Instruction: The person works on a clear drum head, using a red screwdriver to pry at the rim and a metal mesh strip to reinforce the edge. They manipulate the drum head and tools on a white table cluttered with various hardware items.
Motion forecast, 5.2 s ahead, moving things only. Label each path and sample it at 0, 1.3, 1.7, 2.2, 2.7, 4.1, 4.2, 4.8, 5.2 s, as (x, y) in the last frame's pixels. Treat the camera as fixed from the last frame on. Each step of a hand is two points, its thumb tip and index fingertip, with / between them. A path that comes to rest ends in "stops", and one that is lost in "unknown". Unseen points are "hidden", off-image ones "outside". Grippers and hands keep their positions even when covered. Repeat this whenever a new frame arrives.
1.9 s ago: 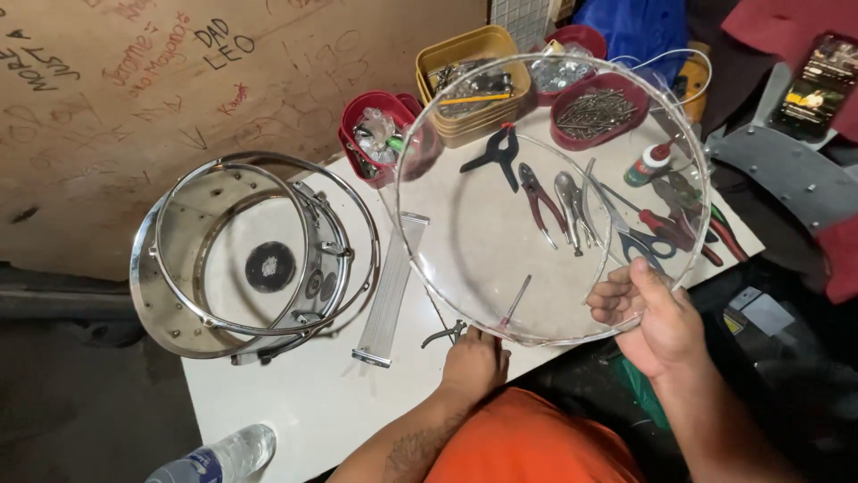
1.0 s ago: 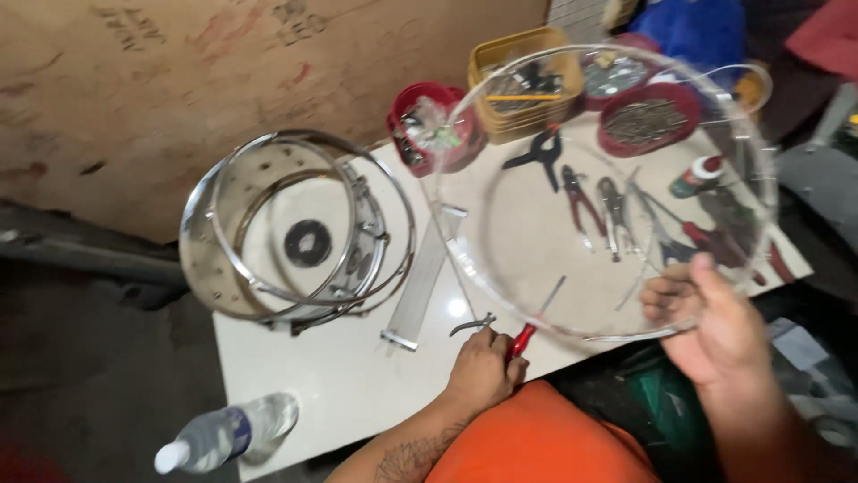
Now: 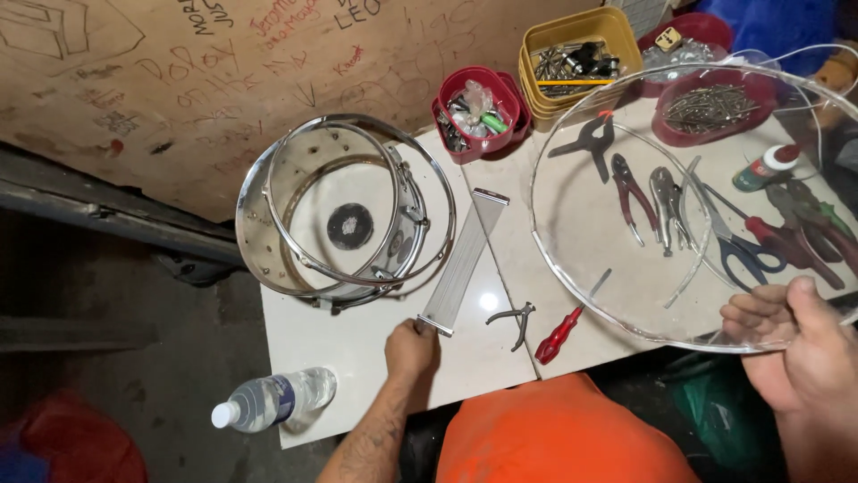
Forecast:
clear drum head: (708, 207) (709, 219) (708, 216) (694, 220) (669, 213) (659, 211) (659, 209) (660, 218) (656, 229)
metal mesh snare wire strip: (463, 262) (461, 278) (465, 282) (471, 285) stops
left hand: (432, 327)/(425, 338) (443, 341)/(437, 342) (445, 345)/(438, 354) (474, 355)/(463, 342) (469, 363)/(465, 350) (473, 387)/(464, 386) (471, 388)/(460, 391) (453, 376)/(438, 352) (475, 372)/(465, 343)
right hand: (802, 279)/(758, 295) (781, 283)/(741, 298) (776, 279)/(739, 295) (763, 282)/(728, 299) (773, 277)/(738, 291) (743, 254)/(714, 269) (743, 251)/(715, 267) (733, 252)/(708, 270) (725, 263)/(702, 280)

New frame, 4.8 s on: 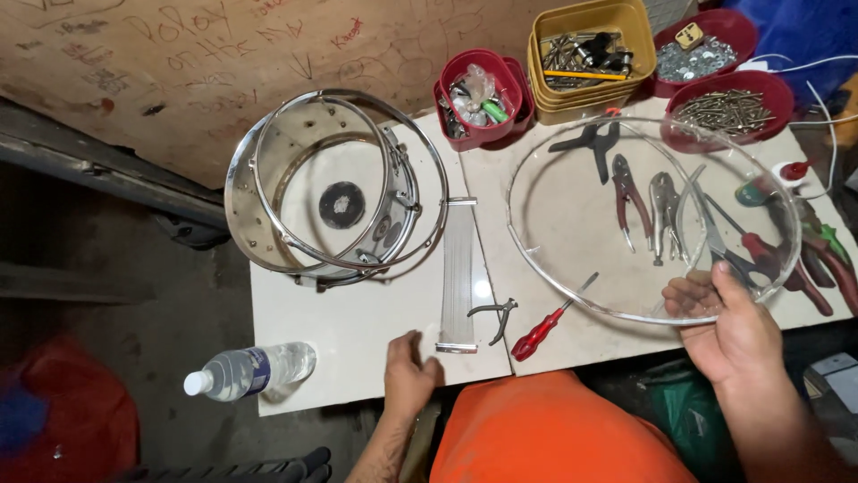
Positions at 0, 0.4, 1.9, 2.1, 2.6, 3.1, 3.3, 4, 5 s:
clear drum head: (653, 220) (647, 231) (670, 248) (669, 248) (674, 226) (670, 213) (673, 214) (704, 162) (724, 126)
left hand: (430, 359)/(417, 334) (451, 356)/(445, 327) (463, 350)/(474, 336) (460, 356)/(469, 327) (463, 350)/(470, 336) (464, 349)/(470, 335) (466, 354)/(469, 329) (442, 369)/(449, 381) (463, 378)/(477, 385)
right hand: (721, 262)/(694, 277) (712, 273)/(686, 287) (733, 300)/(702, 312) (730, 301)/(698, 312) (737, 302)/(703, 311) (746, 310)/(703, 318) (746, 309)/(706, 316) (762, 305)/(725, 307) (788, 329)/(749, 327)

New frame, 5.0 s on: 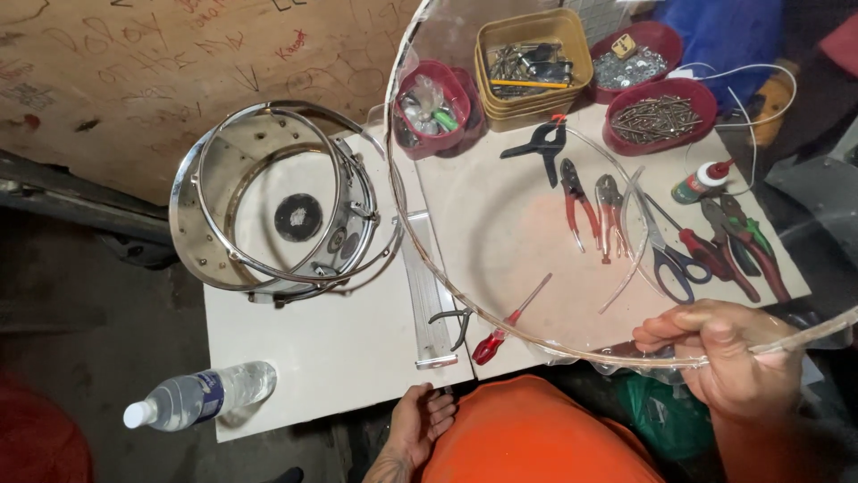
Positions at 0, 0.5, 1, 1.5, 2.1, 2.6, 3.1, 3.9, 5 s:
clear drum head: (643, 134) (629, 128) (624, 130) (617, 135) (662, 128) (700, 175) (698, 235) (681, 298) (709, 360)
red-handled screwdriver: (507, 325) (507, 325) (507, 325) (507, 325) (507, 325) (507, 325) (507, 325) (507, 325) (524, 320)
left hand: (429, 386)/(443, 391) (429, 405)/(436, 411) (426, 406)/(434, 413) (422, 404)/(425, 411) (508, 336)/(507, 315) (538, 255)/(536, 241) (512, 128)/(529, 143) (581, 115)/(597, 114) (510, 326)/(502, 340)
right hand: (708, 320)/(677, 320) (697, 303)/(667, 307) (702, 286)/(664, 295) (701, 278)/(672, 285) (702, 293)/(655, 301) (633, 361)/(622, 337) outside/(840, 277) outside (853, 229)/(844, 209)

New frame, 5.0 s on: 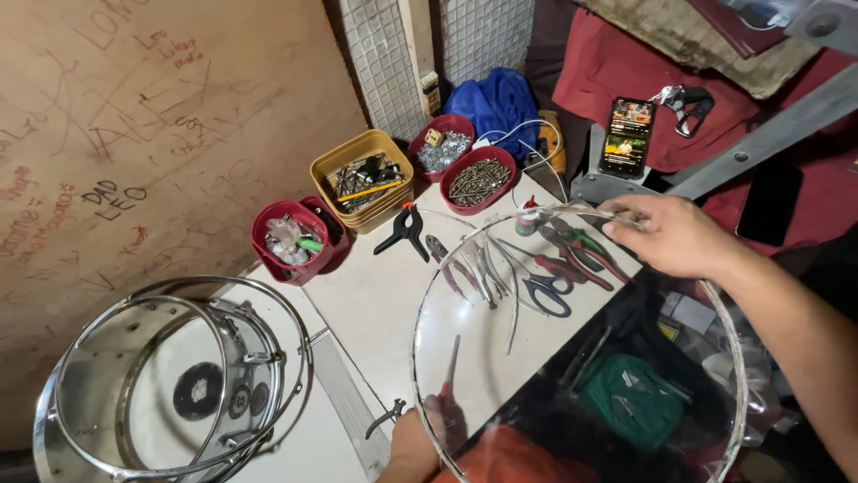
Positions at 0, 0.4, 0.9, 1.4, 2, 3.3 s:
clear drum head: (579, 365) (585, 368) (563, 371) (543, 370) (552, 387) (545, 404)
red-handled screwdriver: (448, 392) (372, 367) (329, 398) (329, 434) (412, 389) (487, 375)
left hand: (437, 404)/(438, 421) (382, 397)/(378, 393) (341, 431)/(341, 412) (345, 458)/(336, 420) (404, 410)/(417, 375) (498, 429)/(494, 379)
right hand: (608, 228)/(600, 214) (612, 228)/(612, 219) (580, 233)/(562, 209) (558, 228)/(542, 199) (563, 228)/(545, 190) (554, 242)/(532, 200)

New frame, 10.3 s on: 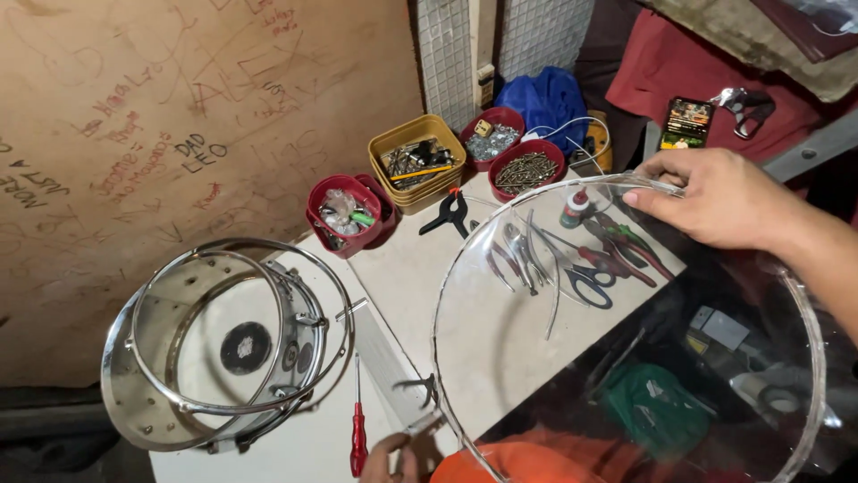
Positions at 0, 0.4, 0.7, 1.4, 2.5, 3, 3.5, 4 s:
clear drum head: (626, 349) (619, 346) (612, 329) (593, 337) (598, 347) (601, 340) (587, 337) (588, 341)
metal mesh snare wire strip: (387, 366) (366, 354) (347, 385) (516, 322) (566, 281) (524, 298) (532, 332) (534, 361)
left hand: (407, 448)/(405, 433) (354, 410)/(337, 406) (289, 388)/(269, 389) (519, 258)/(508, 258) (586, 212)/(566, 201) (490, 361)/(478, 301) (527, 330)/(513, 307) (559, 244)/(554, 219)
right hand: (629, 195)/(637, 193) (620, 194)/(629, 190) (625, 183)/(633, 180) (585, 182)/(584, 157) (593, 207)/(589, 205) (599, 195)/(597, 203) (584, 176)/(579, 182) (584, 169)/(575, 182)

